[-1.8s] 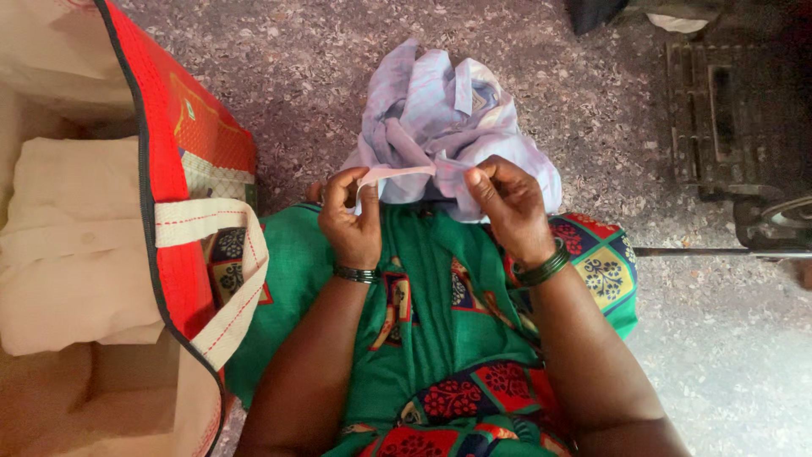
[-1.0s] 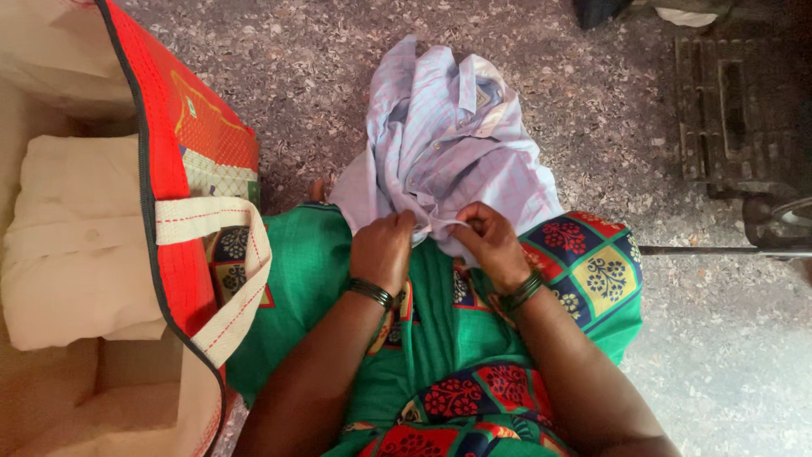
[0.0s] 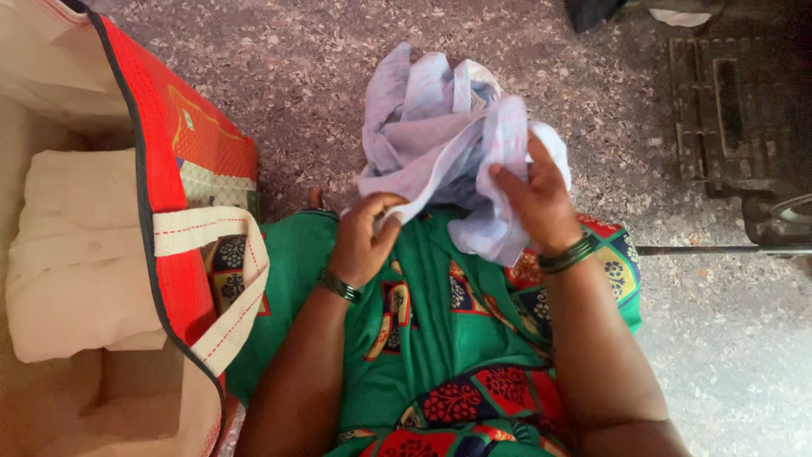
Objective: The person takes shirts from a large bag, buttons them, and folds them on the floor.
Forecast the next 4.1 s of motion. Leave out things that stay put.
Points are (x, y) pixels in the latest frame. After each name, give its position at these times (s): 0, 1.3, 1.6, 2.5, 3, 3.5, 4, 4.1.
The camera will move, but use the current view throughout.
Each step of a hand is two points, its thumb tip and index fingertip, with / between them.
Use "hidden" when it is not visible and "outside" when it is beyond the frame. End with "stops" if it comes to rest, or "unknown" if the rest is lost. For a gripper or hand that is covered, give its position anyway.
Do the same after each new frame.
left hand: (402, 219)/(403, 206) (429, 230)/(420, 224) (439, 236)/(436, 225) (438, 233)/(437, 222) stops
right hand: (492, 175)/(504, 130) (450, 247)/(462, 231) (458, 233)/(465, 222) (457, 238)/(458, 223) (446, 238)/(451, 225) (448, 233)/(453, 222) (461, 226)/(449, 224) (462, 225)/(449, 224)

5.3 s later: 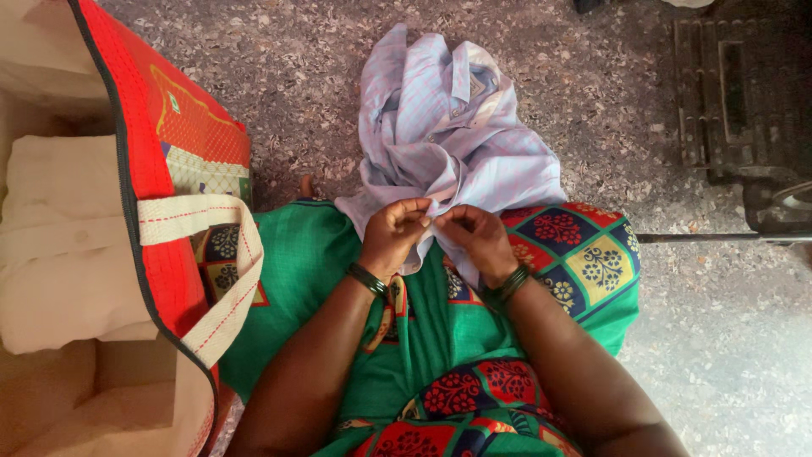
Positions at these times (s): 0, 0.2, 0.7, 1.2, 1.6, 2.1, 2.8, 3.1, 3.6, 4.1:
left hand: (429, 221)/(429, 205) (429, 219)/(428, 203) (435, 253)/(416, 236) (428, 221)/(413, 206) (434, 233)/(434, 210) (435, 232)/(433, 205) (430, 230)/(426, 210) (428, 230)/(428, 216) (429, 230)/(428, 220) (427, 225)/(419, 211)
right hand: (440, 225)/(440, 224) (441, 224)/(441, 221) (457, 235)/(460, 228) (451, 237)/(453, 210) (448, 230)/(452, 221) (448, 228)/(454, 220) (447, 233)/(440, 225) (445, 233)/(439, 224) (444, 238)/(440, 226) (435, 238)/(437, 225)

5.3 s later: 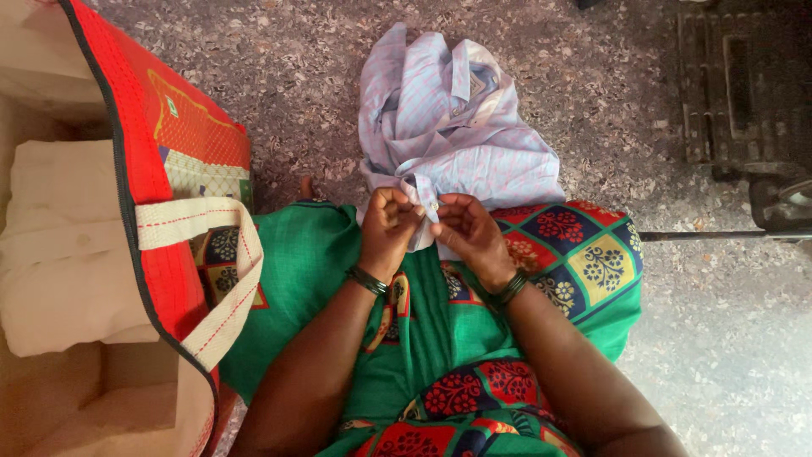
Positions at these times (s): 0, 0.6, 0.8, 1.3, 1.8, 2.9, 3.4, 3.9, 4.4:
lavender checked shirt: (447, 133) (445, 130) (445, 133) (444, 167) (446, 166) (441, 138) (427, 183) (434, 147) (441, 155)
left hand: (421, 211)/(405, 200) (424, 220)/(412, 184) (428, 221)/(425, 203) (403, 244)/(409, 221) (412, 184)/(398, 180) (365, 63)/(356, 50) (335, 148)/(326, 130) (309, 82)/(306, 73) (302, 71)/(299, 66)
right hand: (441, 225)/(441, 208) (457, 215)/(454, 203) (458, 214)/(451, 200) (429, 293)/(407, 277) (504, 132)/(514, 123) (515, 80)/(509, 78) (459, 174)/(446, 152) (554, 80)/(556, 73) (537, 135)/(532, 104)

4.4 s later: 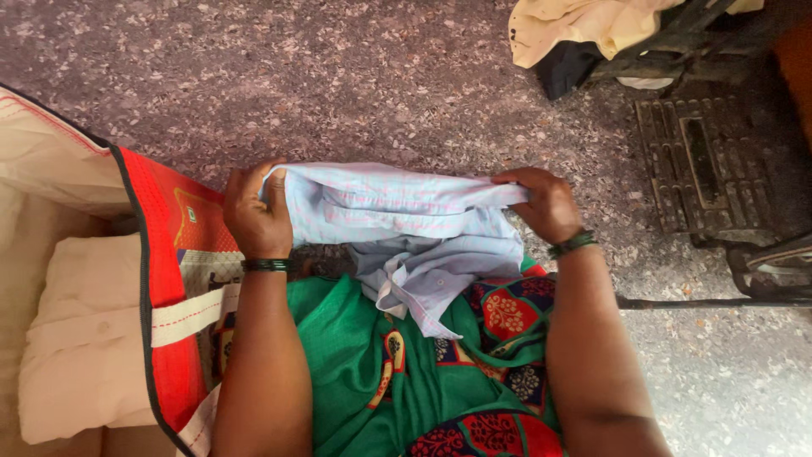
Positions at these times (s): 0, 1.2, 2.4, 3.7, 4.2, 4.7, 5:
lavender checked shirt: (412, 231) (433, 220) (452, 215) (425, 90) (406, 166) (422, 189) (437, 86)
left hand: (280, 169)/(277, 163) (322, 204)/(313, 190) (299, 185)/(304, 155) (291, 45)/(301, 12) (330, 228)/(316, 250) (335, 149)/(324, 140) (265, 78)/(243, 16)
right hand: (504, 204)/(495, 179) (592, 134)/(593, 123) (658, 129)/(648, 120) (598, 10)/outside (536, 233)/(525, 227) (510, 154)/(501, 134) (627, 47)/(670, 9)

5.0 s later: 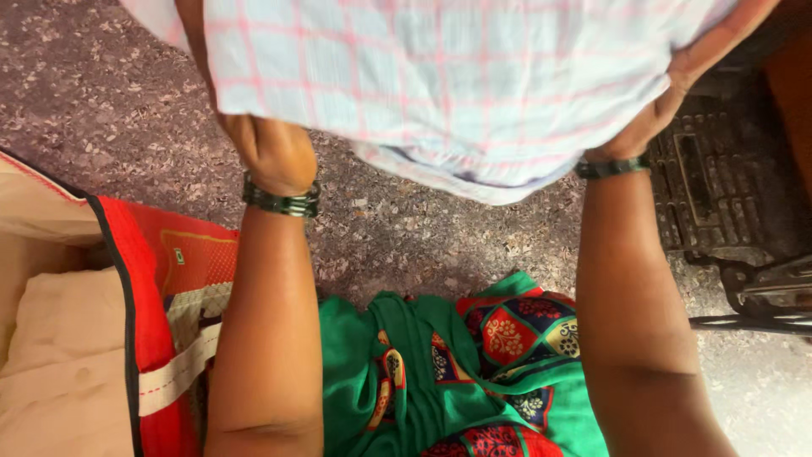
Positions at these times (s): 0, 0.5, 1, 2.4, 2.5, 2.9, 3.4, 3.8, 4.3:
lavender checked shirt: (444, 83) (393, 109) (398, 139) (399, 187) (403, 182) (405, 170) (399, 166) stops
left hand: (247, 74)/(218, 1) (324, 202)/(334, 186) (319, 253)/(334, 245) (255, 212)/(251, 221) (264, 214)/(254, 220) (278, 196)/(271, 193) (280, 198)/(284, 194) (263, 189)/(262, 190) (287, 186)/(285, 186)
right hand: (656, 38)/outside (529, 174)/(518, 161) (520, 258)/(506, 248) (581, 211)/(596, 215) (572, 209)/(582, 212) (584, 203)/(596, 210) (588, 198)/(598, 208) (593, 196)/(602, 209) (598, 193)/(603, 208)

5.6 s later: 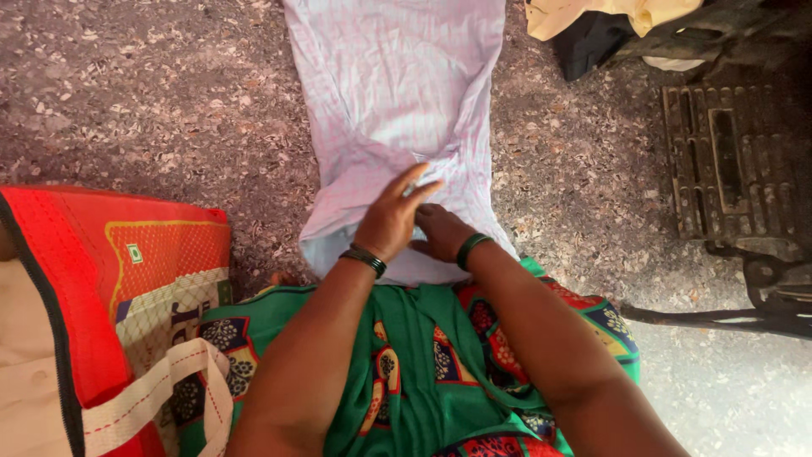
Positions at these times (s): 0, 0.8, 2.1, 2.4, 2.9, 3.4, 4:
lavender checked shirt: (401, 140) (403, 127) (404, 140) (406, 147) (407, 147) (415, 160) (413, 147)
left hand: (409, 201)/(439, 181) (365, 234)/(348, 193) (391, 257)/(387, 244) (368, 191)/(366, 193) (345, 116)/(333, 96) (357, 71)/(337, 39) (398, 141)/(389, 110)
right hand: (417, 244)/(408, 214) (439, 233)/(426, 215) (443, 275)/(433, 260) (439, 256)/(437, 256) (372, 241)/(360, 218) (377, 234)/(378, 220) (421, 205)/(421, 199)

